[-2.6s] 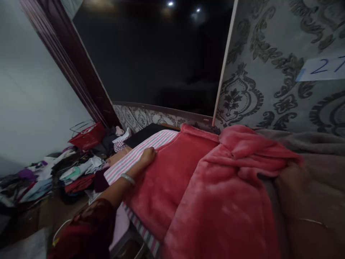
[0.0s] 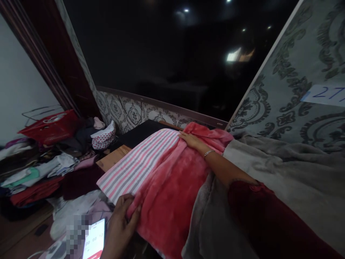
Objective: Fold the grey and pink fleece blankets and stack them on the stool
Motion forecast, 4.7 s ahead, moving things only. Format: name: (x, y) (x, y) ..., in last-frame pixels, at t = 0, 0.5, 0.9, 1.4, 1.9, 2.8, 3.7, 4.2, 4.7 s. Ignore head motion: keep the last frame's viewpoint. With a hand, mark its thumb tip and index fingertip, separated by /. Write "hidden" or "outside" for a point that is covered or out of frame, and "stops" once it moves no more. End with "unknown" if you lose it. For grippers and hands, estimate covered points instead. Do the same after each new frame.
pink fleece blanket: (174, 189) (171, 188) (172, 182) (179, 167) (179, 167) hidden outside outside outside
left hand: (139, 206)/(139, 199) (132, 206)/(129, 207) (134, 198)/(129, 187) (170, 196)/(172, 180) (272, 207)/(247, 182) outside outside outside outside

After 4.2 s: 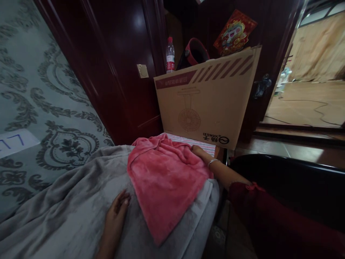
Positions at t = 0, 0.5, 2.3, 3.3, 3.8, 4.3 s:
pink fleece blanket: (164, 176) (167, 176) (175, 164) (156, 178) stops
left hand: (129, 198)/(126, 191) (129, 199)/(128, 193) (123, 182)/(123, 174) (125, 189)/(124, 179) (124, 189)/(123, 177) (125, 187)/(124, 176)
right hand: (187, 150)/(190, 150) (191, 141)/(194, 139) unknown

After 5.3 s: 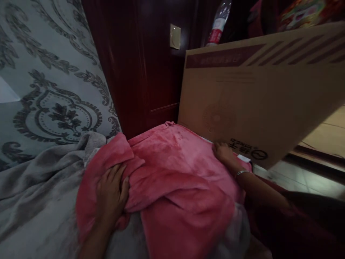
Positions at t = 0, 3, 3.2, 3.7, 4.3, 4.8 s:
pink fleece blanket: (172, 176) (182, 145) (184, 144) (186, 148) (169, 142) (168, 144)
grey fleece blanket: (49, 201) (121, 209) (122, 206) (118, 211) (122, 200) (123, 201)
left hand: (126, 177)/(127, 165) (123, 180)/(128, 169) (123, 178)/(128, 167) (123, 179)/(129, 168) (120, 186)/(129, 171) (119, 189)/(128, 172)
right hand: (213, 147)/(214, 146) (210, 157)/(215, 151) (218, 158)/(218, 151) (240, 155)/(243, 145) (183, 133)/(183, 133) (184, 129)/(183, 127)

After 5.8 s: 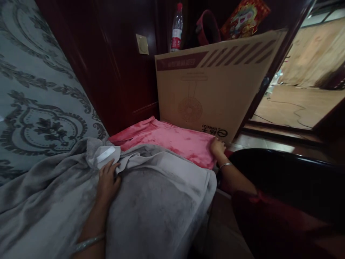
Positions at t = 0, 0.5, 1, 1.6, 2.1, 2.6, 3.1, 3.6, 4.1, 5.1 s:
pink fleece blanket: (172, 140) (190, 145) stops
grey fleece blanket: (124, 198) (112, 226) (111, 243) outside outside outside (82, 232) (107, 220) (95, 209) (110, 207)
left hand: (118, 174)/(120, 164) (116, 178)/(110, 164) (113, 198)/(111, 189) (65, 207)/(77, 196) (78, 206)/(73, 196) (52, 213)/(66, 198) (98, 203)/(95, 188) (108, 201)/(110, 189) (107, 204)/(109, 190) (105, 200)/(103, 188)
right hand: (211, 140)/(211, 138) (194, 159)/(188, 157) (149, 156)/(143, 150) (130, 225)/(120, 227) (106, 168)/(102, 170) (64, 244)/(42, 217) (133, 121)/(137, 110) (144, 171)/(141, 171) (135, 147)/(138, 142) (155, 152)/(154, 145)

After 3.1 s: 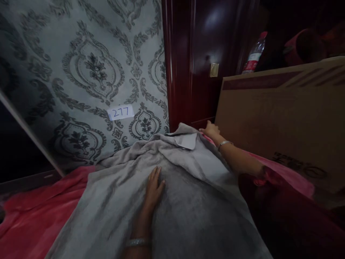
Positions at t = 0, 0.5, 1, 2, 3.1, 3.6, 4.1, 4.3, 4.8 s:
grey fleece blanket: (164, 191) (169, 195) (157, 184) (167, 189) (160, 216) (160, 211) (155, 223) (158, 225) (166, 227)
left hand: (163, 180)/(161, 168) (167, 183)/(168, 175) (166, 184)/(168, 175) (166, 181)/(164, 172) outside outside outside outside outside
right hand: (198, 127)/(202, 119) (198, 172)/(195, 172) (189, 150)/(191, 146) (207, 159)/(207, 153) (257, 197)/(259, 192) (270, 198)/(267, 194) (270, 201)/(268, 197) (269, 201)/(268, 197) (264, 196)/(264, 194)

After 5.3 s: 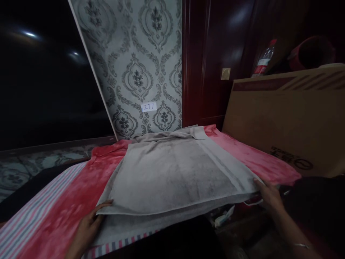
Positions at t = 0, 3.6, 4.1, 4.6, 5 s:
grey fleece blanket: (172, 176) (171, 169) (172, 174) (173, 172) (174, 170)
right hand: (253, 177)/(253, 176) (195, 199)/(184, 192) (194, 202)/(185, 201) (194, 207)/(189, 202) (181, 168)/(176, 167)

